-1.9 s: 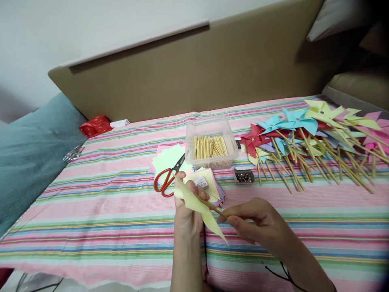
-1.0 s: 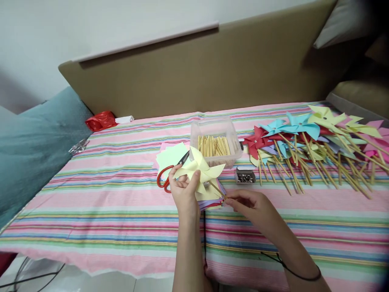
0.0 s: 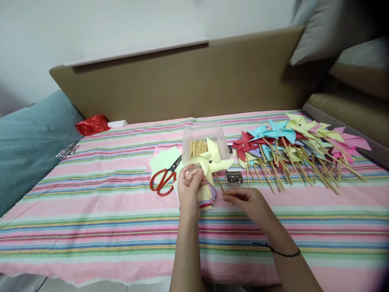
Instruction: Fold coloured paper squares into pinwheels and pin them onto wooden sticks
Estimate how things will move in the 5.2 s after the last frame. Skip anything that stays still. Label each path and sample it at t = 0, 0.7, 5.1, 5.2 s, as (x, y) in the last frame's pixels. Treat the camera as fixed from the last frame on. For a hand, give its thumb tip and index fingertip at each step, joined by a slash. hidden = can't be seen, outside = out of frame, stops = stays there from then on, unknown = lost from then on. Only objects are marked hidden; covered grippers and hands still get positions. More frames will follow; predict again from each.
yellow pinwheel on a wooden stick: (211, 161) (213, 160) (321, 130) (321, 130)
left hand: (202, 170)/(193, 166) (220, 171)/(210, 166) (194, 279)/(198, 257) (188, 214)/(188, 200)
right hand: (223, 196)/(222, 196) (230, 196)/(228, 196) (278, 269)/(263, 245) (244, 220)/(240, 213)

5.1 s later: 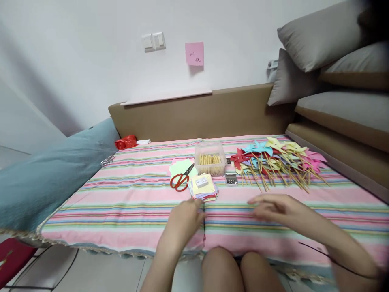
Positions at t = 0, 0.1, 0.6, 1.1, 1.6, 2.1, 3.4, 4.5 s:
yellow paper square with diagonal slits: (203, 185) (203, 185) (203, 185) (206, 181) (205, 180) (205, 180) (231, 170) (231, 169)
small white printed sticker sheet: (201, 182) (201, 182) (203, 182) (202, 182) (194, 180) (188, 174) (204, 182) (200, 182)
left hand: (204, 218)/(206, 211) (200, 191)/(199, 185) (205, 188)/(203, 181) (204, 188)/(202, 183) (198, 181)/(193, 180) (193, 173)/(187, 174) (210, 186)/(206, 179) (220, 165)/(220, 166)
right hand: (245, 204)/(241, 201) (231, 188)/(230, 188) (218, 177)/(218, 178) (215, 182)/(215, 183) (215, 183)/(216, 177) (212, 183)/(213, 178) (241, 176)/(245, 171) (241, 174)/(241, 175)

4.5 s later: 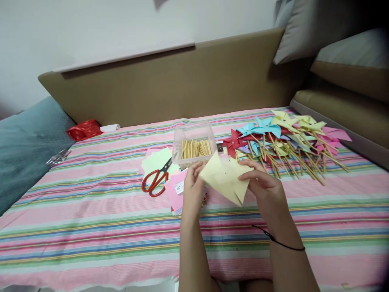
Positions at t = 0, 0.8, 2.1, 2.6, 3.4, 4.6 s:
yellow paper square with diagonal slits: (226, 175) (215, 175) (222, 177) (217, 175) (216, 177) (220, 199)
left hand: (206, 165)/(208, 163) (214, 173)/(211, 171) (223, 174)/(215, 169) (218, 172)/(209, 169) (219, 174)/(205, 168) (206, 169)/(203, 169)
right hand: (241, 178)/(240, 180) (229, 185)/(225, 183) (225, 174)/(230, 166) (222, 173)/(235, 158) (221, 175)/(234, 158) (222, 192)/(225, 169)

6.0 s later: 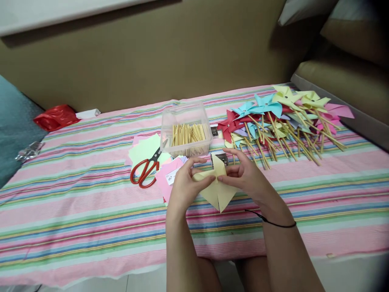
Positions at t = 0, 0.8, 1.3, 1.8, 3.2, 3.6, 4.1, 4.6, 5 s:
yellow paper square with diagonal slits: (218, 183) (218, 184) (218, 175) (220, 165) (217, 169) (217, 169) (219, 167) stops
left hand: (214, 177)/(206, 164) (214, 176)/(206, 164) (213, 165)/(200, 156) (224, 162)/(205, 152) (216, 161)/(194, 148) (216, 162)/(194, 148) (222, 166)/(201, 150) (220, 166)/(202, 154) (216, 161)/(198, 152)
right hand: (217, 176)/(222, 152) (218, 176)/(222, 152) (220, 169)/(229, 149) (223, 158)/(239, 143) (220, 165)/(232, 142) (220, 166)/(232, 143) (222, 163)/(236, 144) stops

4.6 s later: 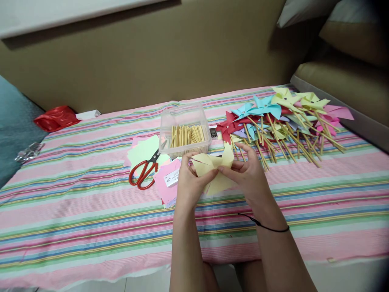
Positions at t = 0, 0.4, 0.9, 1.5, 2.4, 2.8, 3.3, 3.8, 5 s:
yellow paper square with diagonal slits: (216, 169) (216, 168) (220, 166) stops
left hand: (219, 168)/(200, 156) (214, 163)/(197, 153) (196, 154)/(187, 153) (217, 162)/(204, 162) (215, 161)/(211, 161) (220, 164)/(210, 161) (221, 162)/(200, 160) (220, 162)/(199, 159) (219, 162)/(196, 158)
right hand: (218, 165)/(234, 145) (220, 164)/(235, 147) (223, 161)/(239, 147) (223, 161)/(239, 146) (225, 159)/(242, 146) (224, 160)/(241, 146) (222, 162)/(238, 146) stops

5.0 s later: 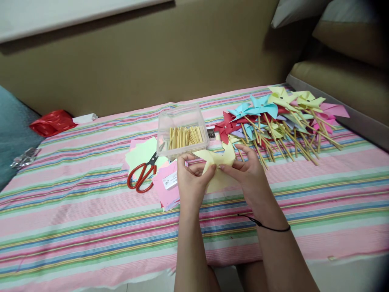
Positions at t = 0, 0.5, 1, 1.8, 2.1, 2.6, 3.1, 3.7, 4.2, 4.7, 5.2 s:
yellow paper square with diagonal slits: (218, 165) (217, 165) (216, 170) (200, 159) (200, 159) (206, 157) (210, 155) (212, 156) (215, 158) (223, 165) (214, 169)
left hand: (217, 163)/(194, 160) (216, 164)/(194, 160) (217, 169)/(194, 161) (195, 158)/(177, 159) (196, 157)/(177, 160) (204, 158)/(179, 160) (209, 159)/(184, 160) (213, 160)/(188, 158) (215, 159)/(190, 158) (211, 164)/(194, 155) (211, 170)/(191, 161)
right hand: (220, 163)/(234, 146) (219, 164)/(234, 145) (218, 170)/(230, 148) (227, 163)/(222, 157) (211, 176)/(208, 172) (211, 163)/(215, 159) (212, 162)/(217, 159) (214, 160)/(219, 158) (217, 158)/(240, 152) (219, 165)/(235, 147) (218, 167)/(228, 148)

